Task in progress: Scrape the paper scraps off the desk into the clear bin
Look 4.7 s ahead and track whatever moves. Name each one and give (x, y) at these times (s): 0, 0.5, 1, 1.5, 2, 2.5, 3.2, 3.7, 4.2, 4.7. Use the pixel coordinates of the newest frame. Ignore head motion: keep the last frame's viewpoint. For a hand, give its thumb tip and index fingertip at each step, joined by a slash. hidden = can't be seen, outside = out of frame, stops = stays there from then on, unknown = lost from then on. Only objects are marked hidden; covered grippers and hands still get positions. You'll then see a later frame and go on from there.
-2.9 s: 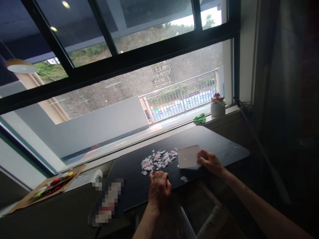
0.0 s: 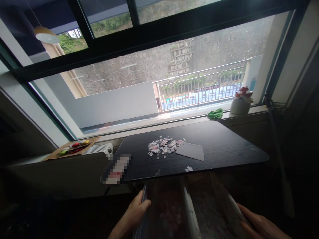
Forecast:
white plastic scraper card: (191, 151) (191, 151) (191, 151) (187, 150) (190, 152) (193, 153) (200, 153) (198, 153) (199, 156) (199, 156)
left hand: (147, 202)/(152, 194) (149, 195)/(151, 190) (147, 190)/(147, 195) (147, 159)/(148, 157) stops
right hand: (236, 218)/(222, 206) (231, 208)/(220, 199) unknown

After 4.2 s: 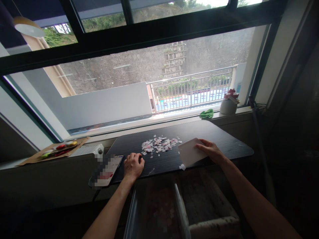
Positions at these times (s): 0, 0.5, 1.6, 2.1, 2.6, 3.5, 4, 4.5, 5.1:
white plastic scraper card: (192, 153) (192, 153) (191, 143) (189, 148) (188, 150) (189, 154) (180, 139) (184, 143) (184, 145)
right hand: (195, 144)/(194, 142) (195, 145)/(194, 143) (196, 141)/(197, 138) (193, 145)/(193, 141) (193, 146)/(192, 142) (194, 147)/(192, 144) (186, 140)/(185, 137) (190, 141)/(189, 137) (191, 142)/(189, 139)

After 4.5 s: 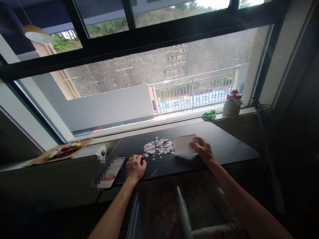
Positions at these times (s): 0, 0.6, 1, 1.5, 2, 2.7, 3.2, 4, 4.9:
white plastic scraper card: (186, 145) (186, 147) (186, 150) (179, 152) (182, 153) (183, 165) (189, 153) (191, 158) (193, 144)
right hand: (192, 143)/(191, 139) (193, 144)/(191, 141) (196, 144)/(192, 142) (189, 147)/(186, 144) (191, 148)/(189, 145) (192, 159)/(190, 156) (195, 151)/(195, 147) (197, 155)/(197, 152) (200, 143)/(200, 141)

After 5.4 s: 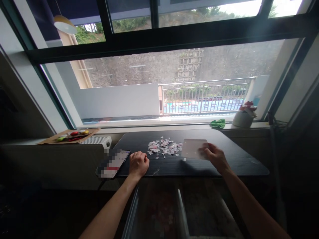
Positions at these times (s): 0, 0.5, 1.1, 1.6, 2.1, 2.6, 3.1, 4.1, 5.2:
white plastic scraper card: (194, 149) (197, 149) (196, 155) (200, 160) (197, 152) (183, 153) (183, 161) (180, 157) (178, 159)
left hand: (146, 158)/(147, 159) (146, 158)/(146, 159) (145, 158)/(146, 159) (145, 158)/(146, 159) (145, 158)/(146, 159) (145, 158)/(147, 159) (146, 158)/(147, 159) (149, 163)/(151, 162) (151, 178)/(154, 166)
right hand: (201, 148)/(201, 145) (206, 149)/(204, 146) (203, 153)/(202, 151) (207, 156)/(207, 156) (205, 151)/(205, 149) (192, 152)/(193, 151) (191, 160)/(191, 157) (188, 154)/(187, 153) (187, 155)/(184, 155)

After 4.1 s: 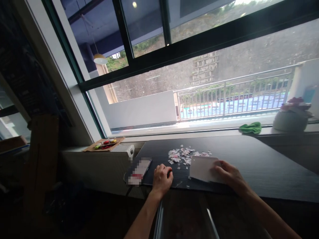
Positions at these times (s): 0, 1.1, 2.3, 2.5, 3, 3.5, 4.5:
white plastic scraper card: (204, 169) (203, 171) (198, 161) (194, 166) (191, 168) (191, 171) (199, 170)
left hand: (170, 172)/(172, 171) (174, 190)/(176, 176) (174, 190)/(175, 176) (174, 189)/(175, 176) (174, 190)/(174, 176) (173, 190)/(174, 176) (170, 191)/(174, 176)
right hand: (214, 166)/(212, 164) (213, 167)/(209, 166) (206, 161)/(206, 159) (201, 164)/(201, 162) (199, 165)/(198, 164) (199, 168)/(198, 165) (208, 166)/(205, 163)

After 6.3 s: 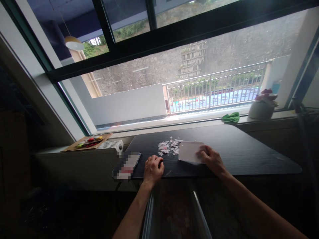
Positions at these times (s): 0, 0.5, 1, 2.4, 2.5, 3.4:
white plastic scraper card: (191, 152) (198, 150) (205, 149) (205, 150) (209, 151) (214, 161)
right hand: (201, 151)/(199, 149) (206, 148)/(205, 146) (213, 148)/(211, 146) (215, 149)/(212, 146) (219, 150)/(216, 147) (223, 156)/(219, 155)

